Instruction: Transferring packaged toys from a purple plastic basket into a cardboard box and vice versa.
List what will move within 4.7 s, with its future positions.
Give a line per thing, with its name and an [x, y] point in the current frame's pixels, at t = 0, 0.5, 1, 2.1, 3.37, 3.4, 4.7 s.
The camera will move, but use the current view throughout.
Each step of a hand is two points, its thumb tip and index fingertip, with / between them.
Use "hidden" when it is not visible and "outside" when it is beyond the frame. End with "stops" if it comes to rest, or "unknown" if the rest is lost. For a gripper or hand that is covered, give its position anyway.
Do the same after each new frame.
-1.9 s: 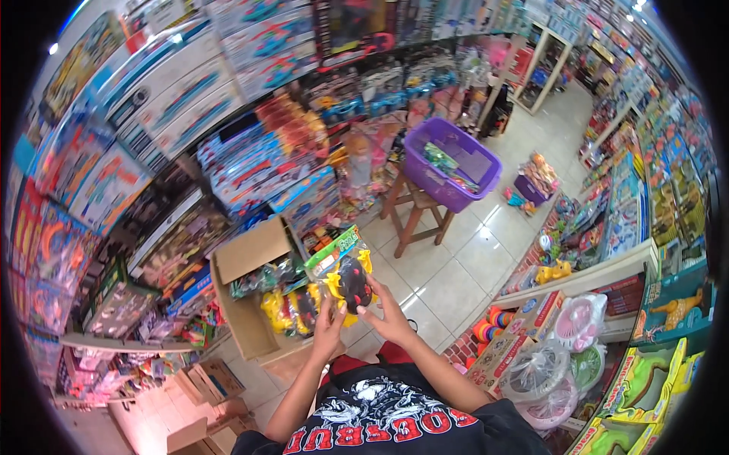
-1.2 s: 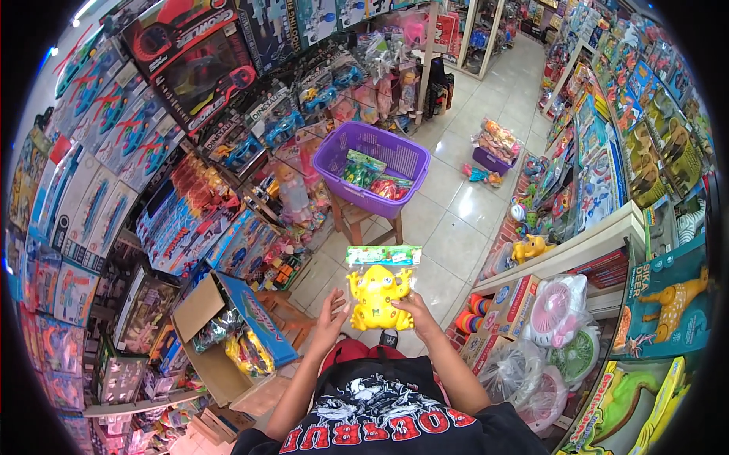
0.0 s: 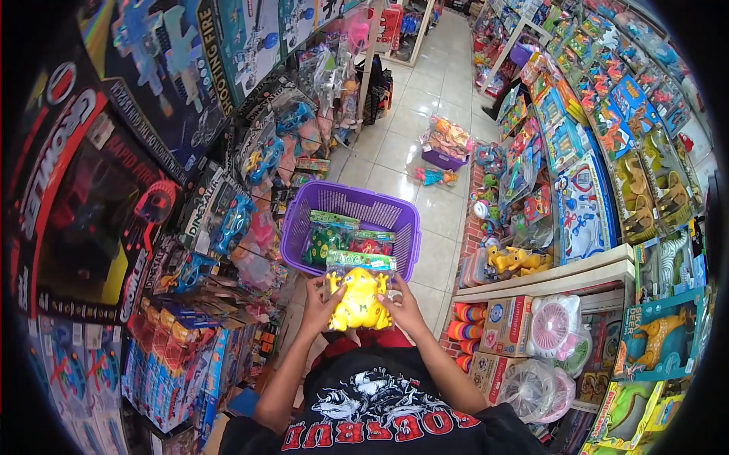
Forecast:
packaged yellow toy frog: [360, 293] [369, 254] [369, 259] [376, 251] stops
left hand: [343, 291]/[327, 280] [357, 258]/[342, 243] [359, 273]/[344, 255] [331, 352]/[326, 352] [361, 446]/[365, 446] [359, 451]/[364, 451] outside/[282, 452]
right hand: [380, 297]/[394, 274] [373, 265]/[398, 244] [370, 277]/[395, 254] [418, 336]/[423, 332] [421, 372]/[423, 373] [417, 375]/[419, 375] [303, 446]/[292, 442]

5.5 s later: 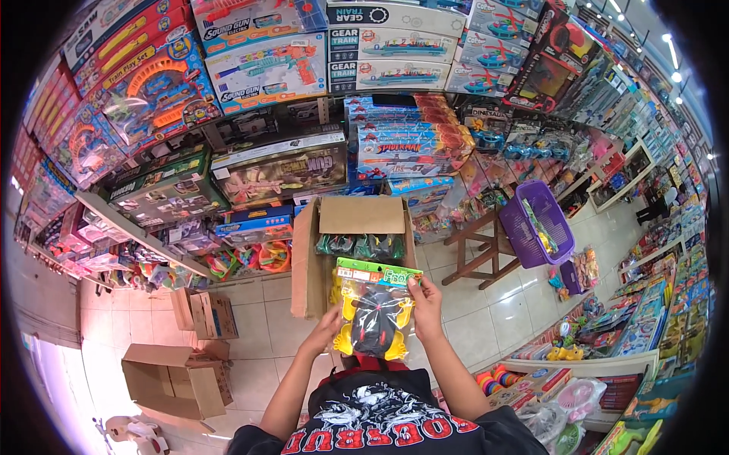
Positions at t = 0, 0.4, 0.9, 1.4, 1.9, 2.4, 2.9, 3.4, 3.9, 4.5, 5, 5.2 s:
packaged yellow toy frog: [375, 313] [377, 315] [431, 330] [460, 330] [493, 317] [510, 281] [527, 245] [527, 220] [514, 224] [529, 213] stops
left hand: [343, 317]/[345, 303] [364, 330]/[359, 311] [410, 339]/[411, 320] [461, 334]/[454, 314] [497, 320]/[491, 300] [514, 273]/[509, 255] [525, 235]/[522, 221] [524, 218]/[525, 199] [505, 225]/[503, 216] [510, 224]/[508, 219] [449, 281]/[443, 279] [439, 289]/[431, 287]
right hand: [412, 280]/[407, 278] [392, 332]/[400, 313] [440, 342]/[446, 326] [488, 343]/[492, 331] [515, 330]/[520, 321] [526, 290]/[531, 291] [535, 257]/[543, 258] [529, 233]/[538, 237] [510, 240]/[519, 234] [531, 236]/[536, 230] [498, 307]/[497, 308] [485, 347]/[484, 352]

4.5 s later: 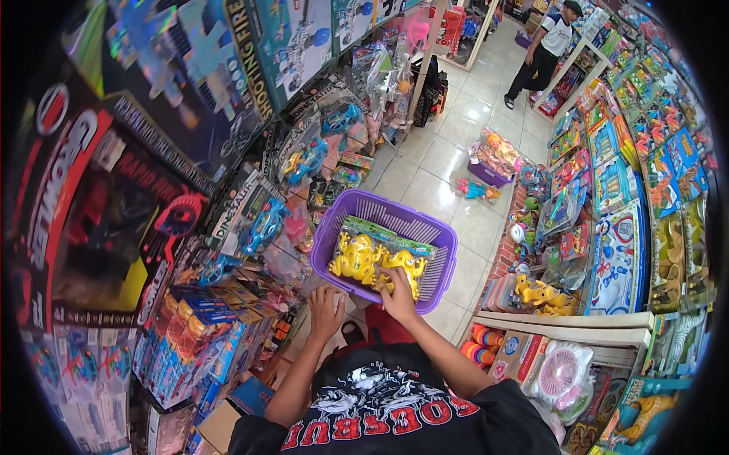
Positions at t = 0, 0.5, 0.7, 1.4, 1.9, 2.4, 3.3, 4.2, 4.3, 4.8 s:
packaged red toy frog: [287, 446] [287, 446] [287, 446] [287, 446] [287, 446] [287, 446] [286, 428] [284, 437] [284, 444] outside
left hand: [344, 298]/[338, 292] [347, 356]/[342, 353] [345, 368]/[340, 365] [360, 419]/[358, 421] [361, 443]/[364, 443] outside outside/[274, 454] [292, 454]/[284, 443] outside/[278, 451] outside
right hand: [383, 285]/[384, 271] [413, 342]/[416, 338] [435, 365]/[439, 366] [447, 384]/[449, 385] [434, 381]/[437, 379] [399, 403]/[402, 401] [289, 432]/[285, 419] [283, 447]/[288, 426] [282, 453]/[287, 432] outside

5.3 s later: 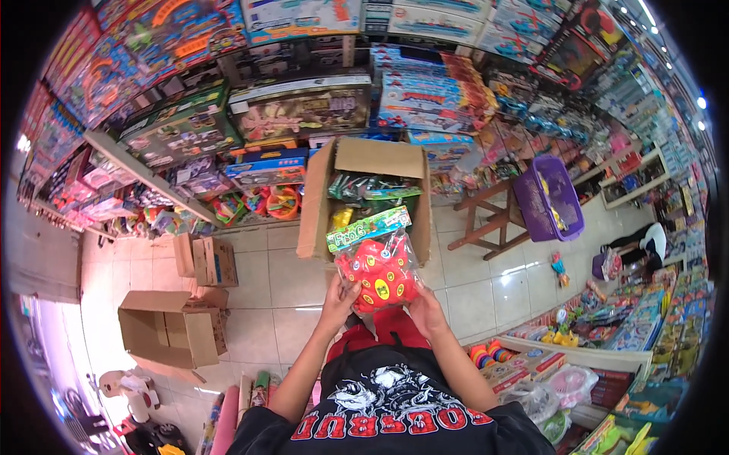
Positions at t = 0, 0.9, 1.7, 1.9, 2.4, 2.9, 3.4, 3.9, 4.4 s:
packaged red toy frog: [377, 265] [492, 299] [544, 267] [550, 237] [566, 214] stops
left hand: [358, 284]/[354, 269] [476, 266]/[474, 269] [529, 266]/[521, 255] [538, 237]/[529, 226] [547, 213]/[547, 204] [539, 217]/[537, 211] [468, 280]/[463, 275] [411, 336]/[406, 341] [378, 364]/[380, 363]
right hand: [419, 283]/[407, 275] [514, 295]/[508, 289] [555, 277]/[551, 274] [551, 259]/[551, 260] [554, 233]/[568, 232] [547, 235]/[551, 231] [534, 275]/[537, 272] [498, 306]/[499, 310] [463, 283]/[465, 284]

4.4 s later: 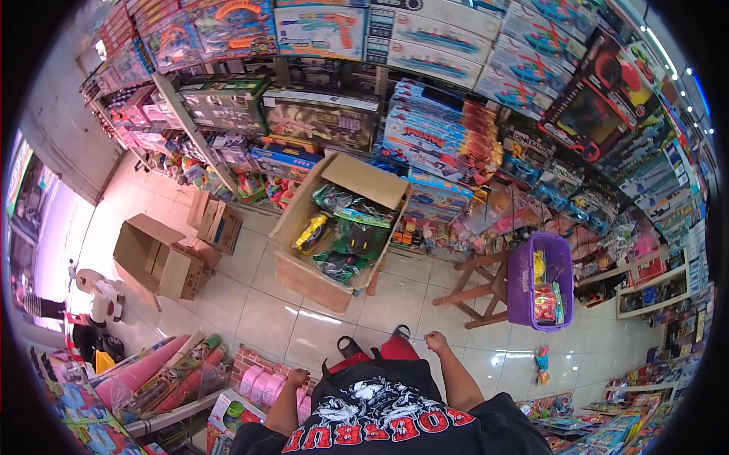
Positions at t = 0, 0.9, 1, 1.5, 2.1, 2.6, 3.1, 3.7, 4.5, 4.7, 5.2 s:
packaged green toy frog: [362, 233] [362, 233] [356, 233] [347, 238] [325, 236] [346, 261] [430, 311] [454, 334] [524, 318] [534, 295] [551, 266]
left hand: [308, 372]/[312, 372] [289, 228]/[289, 223] [316, 224]/[317, 215] [332, 228]/[340, 220] [302, 224]/[314, 231] [309, 255]/[322, 248] [376, 282]/[385, 285] [430, 341]/[438, 326] [496, 310]/[522, 286] [512, 289]/[525, 274] [531, 263]/[542, 245]
right hand: [423, 335]/[425, 338] [411, 224]/[413, 223] [383, 221]/[387, 219] [367, 242]/[368, 237] [327, 269]/[325, 247] [366, 292]/[372, 286] [416, 333]/[432, 334] [429, 369]/[461, 353] [523, 340]/[527, 340] [530, 315]/[535, 322] [532, 284]/[551, 294]

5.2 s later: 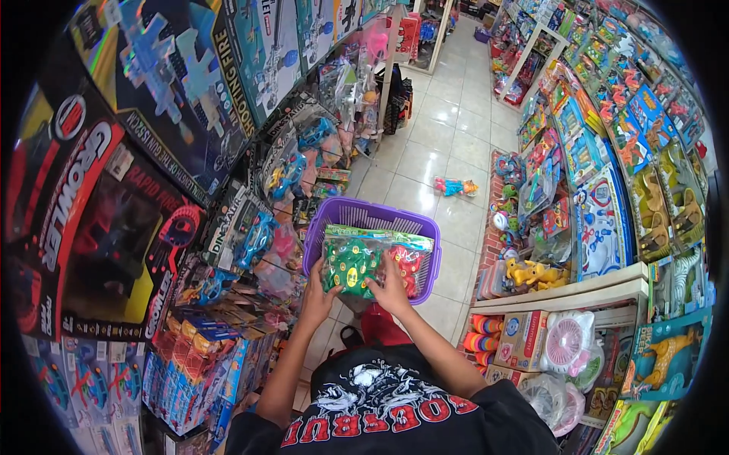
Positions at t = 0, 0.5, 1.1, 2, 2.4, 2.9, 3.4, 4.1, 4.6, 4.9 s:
left hand: [341, 287]/[321, 260] [336, 277]/[329, 260] [334, 306]/[329, 300] [343, 382]/[345, 385] [370, 414]/[369, 416] [369, 449]/[371, 450] outside outside outside outside
right hand: [369, 281]/[389, 253] [356, 281]/[367, 250] [372, 295]/[373, 287] [445, 353]/[446, 353] [451, 364]/[455, 366] [435, 367]/[438, 366] [397, 390]/[398, 388] outside outside/[299, 454] outside/[300, 453]

